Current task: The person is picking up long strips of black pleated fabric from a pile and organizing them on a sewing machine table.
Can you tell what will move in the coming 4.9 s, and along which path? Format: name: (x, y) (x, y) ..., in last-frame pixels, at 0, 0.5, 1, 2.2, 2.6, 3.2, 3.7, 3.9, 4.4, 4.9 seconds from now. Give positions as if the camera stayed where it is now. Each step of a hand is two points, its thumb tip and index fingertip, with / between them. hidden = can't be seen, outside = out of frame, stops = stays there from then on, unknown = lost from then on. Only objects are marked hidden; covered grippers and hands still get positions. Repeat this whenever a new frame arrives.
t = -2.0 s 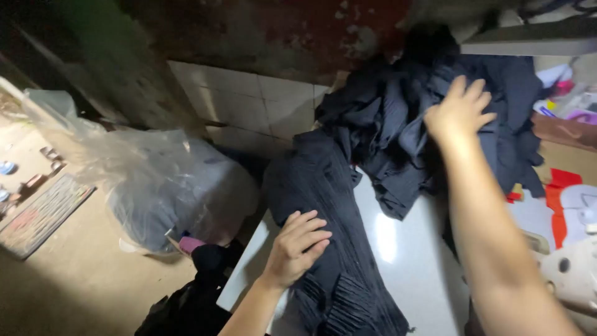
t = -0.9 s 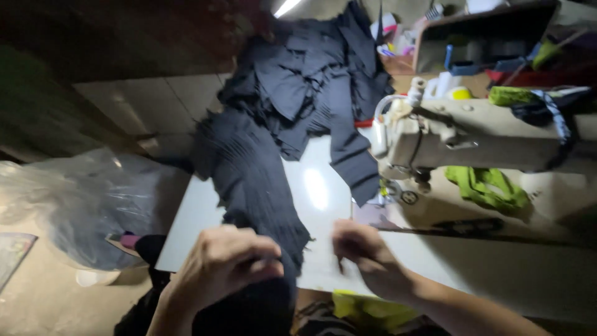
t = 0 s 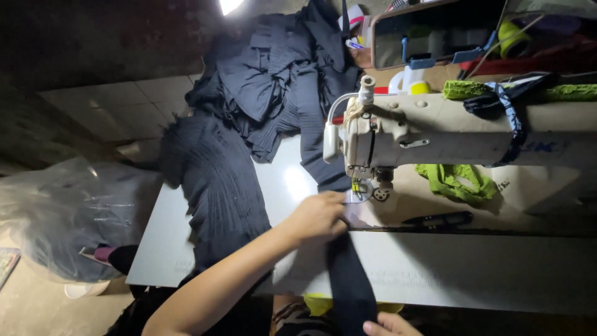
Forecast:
black pleated fabric strip: (315, 145) (315, 145) (315, 145) (307, 137) (308, 135) (310, 131) (307, 131) (305, 129) (304, 125) (296, 119)
black pleated fabric strip: (350, 275) (335, 265) (332, 261) (346, 259) (346, 257) (347, 257) (344, 255) (343, 252) (344, 249) (343, 241)
left hand: (342, 222)/(335, 216) (344, 221)/(336, 218) (338, 225)/(345, 222) (340, 188)/(339, 165) (342, 193)/(340, 162) (340, 184)/(338, 159) (335, 179)/(334, 165) (327, 166)/(326, 156) (301, 135)/(303, 131) (340, 180)/(343, 163)

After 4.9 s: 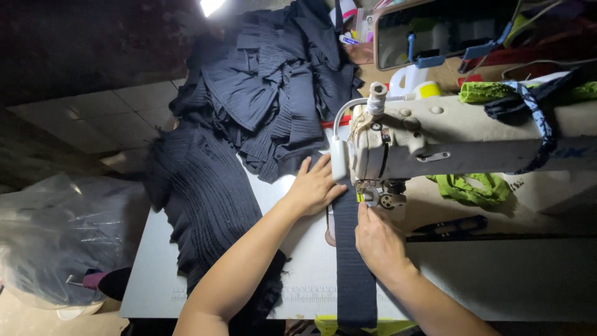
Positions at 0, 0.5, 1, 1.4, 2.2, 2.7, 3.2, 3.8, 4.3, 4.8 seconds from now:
black pleated fabric strip: (351, 250) (348, 220) (346, 195) (343, 194) (329, 161) (303, 160) stops
black pleated fabric strip: hidden hidden hidden hidden hidden (192, 264) (159, 302) outside outside outside
left hand: (344, 185)/(345, 166) (342, 182)/(339, 160) (344, 180)/(347, 170) (348, 185)/(345, 179) (307, 169)/(313, 163) (192, 235)/(190, 246) (141, 288)/(168, 288) outside outside outside/(275, 335)
right hand: (362, 222)/(363, 203) (361, 222)/(362, 201) (360, 220)/(362, 201) (359, 216)/(359, 204) (381, 235)/(371, 221) (406, 253)/(407, 230) (369, 301)/(366, 278) outside outside outside

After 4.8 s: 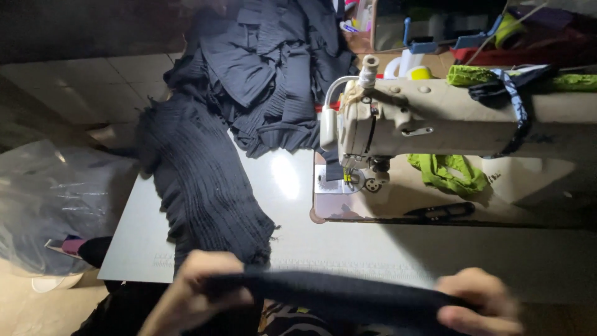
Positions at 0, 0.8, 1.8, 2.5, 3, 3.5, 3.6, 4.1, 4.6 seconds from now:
black pleated fabric strip: (298, 138) (298, 138) (298, 138) (298, 138) (298, 138) (281, 130) (297, 134) (237, 127) (214, 118)
black pleated fabric strip: (340, 297) (339, 259) (340, 258) (340, 256) (341, 254) (336, 243) (334, 243) (331, 232) (334, 210)
left hand: (256, 299)/(255, 292) (343, 222)/(354, 213) (349, 203)/(350, 203) (334, 184)/(334, 177) (336, 183)/(328, 180) (313, 137)/(309, 144) (290, 115)/(289, 123) (183, 90)/(175, 58) (301, 140)/(302, 137)
right hand: (445, 320)/(437, 311) (333, 305)/(337, 291) (349, 226)/(347, 211) (349, 205)/(349, 188) (345, 206)/(348, 185) (348, 206)/(349, 190) stops

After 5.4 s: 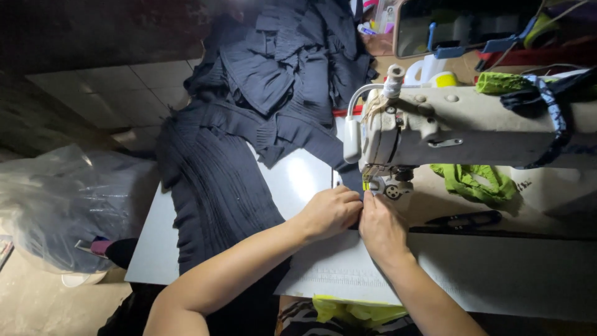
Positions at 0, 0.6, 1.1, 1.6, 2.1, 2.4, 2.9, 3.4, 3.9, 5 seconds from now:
black pleated fabric strip: (336, 157) (314, 139) stops
black pleated fabric strip: hidden hidden (168, 250) (352, 317) (348, 302) (351, 265) (350, 255) (352, 255) (356, 247) (361, 247)
left hand: (356, 212)/(356, 211) (239, 193)/(237, 192) (183, 218)/(183, 227) (312, 308)/(313, 297) (318, 231)/(327, 237) (361, 223)/(361, 215) (359, 215)/(369, 214) (361, 213)/(367, 214) (354, 189)/(351, 179) (316, 122)/(314, 130)
right hand: (367, 207)/(368, 192) (367, 210)/(364, 199) (320, 261)/(315, 249) (403, 292)/(397, 305) outside (368, 308)/(369, 293) (367, 234)/(369, 225) (370, 239)/(368, 221) (370, 214)/(368, 196) (368, 211)/(370, 197)

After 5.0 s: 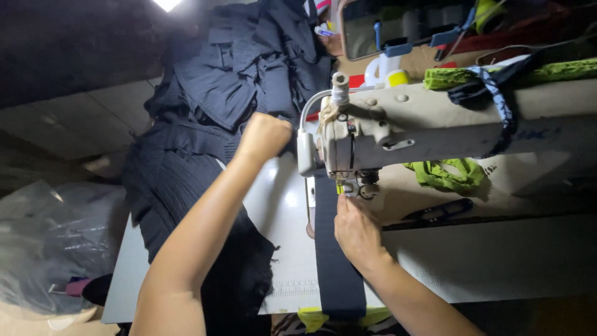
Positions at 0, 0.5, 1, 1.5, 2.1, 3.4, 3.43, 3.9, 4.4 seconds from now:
black pleated fabric strip: (285, 145) (275, 126) (272, 134) hidden hidden hidden hidden hidden hidden
black pleated fabric strip: (334, 252) (333, 244) (334, 237) (327, 204) (325, 182) (298, 150) stops
black pleated fabric strip: hidden hidden hidden hidden hidden (239, 308) (249, 299) outside (326, 330)
left hand: (281, 129)/(281, 137) (300, 160)/(297, 154) (267, 128)/(267, 127) (313, 160)/(310, 150) (325, 176)/(323, 157) (229, 301)/(236, 277) (236, 309)/(244, 288) outside (297, 309)/(306, 302)
right hand: (343, 212)/(343, 197) (343, 213)/(344, 197) (343, 211)/(343, 197) (341, 209)/(341, 195) (342, 209)/(341, 197) (253, 302)/(246, 281) (264, 291)/(255, 292) (376, 327)/(368, 311) outside/(363, 317)

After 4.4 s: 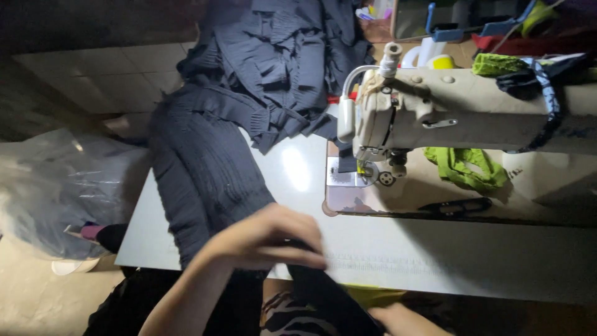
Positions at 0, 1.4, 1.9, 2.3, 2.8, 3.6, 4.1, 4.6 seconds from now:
black pleated fabric strip: (322, 126) (322, 126) (322, 126) (322, 126) (322, 126) (322, 126) (322, 124) (281, 93)
black pleated fabric strip: (331, 299) (344, 253) (345, 262) (348, 259) (351, 259) (351, 243) (350, 234) (349, 225)
left hand: (318, 262)/(325, 258) (355, 213)/(362, 210) (349, 240)/(352, 222) (345, 222)/(357, 221) (354, 203)/(352, 200) (347, 182)/(349, 178) (331, 148)/(331, 152) (260, 51)/(252, 57)
right hand: (372, 329)/(362, 299) (355, 231)/(364, 212) (355, 230)/(367, 232) (354, 235)/(361, 236) (364, 226)/(358, 209) (360, 199)/(360, 181) (362, 195)/(362, 182) (365, 194)/(364, 181)

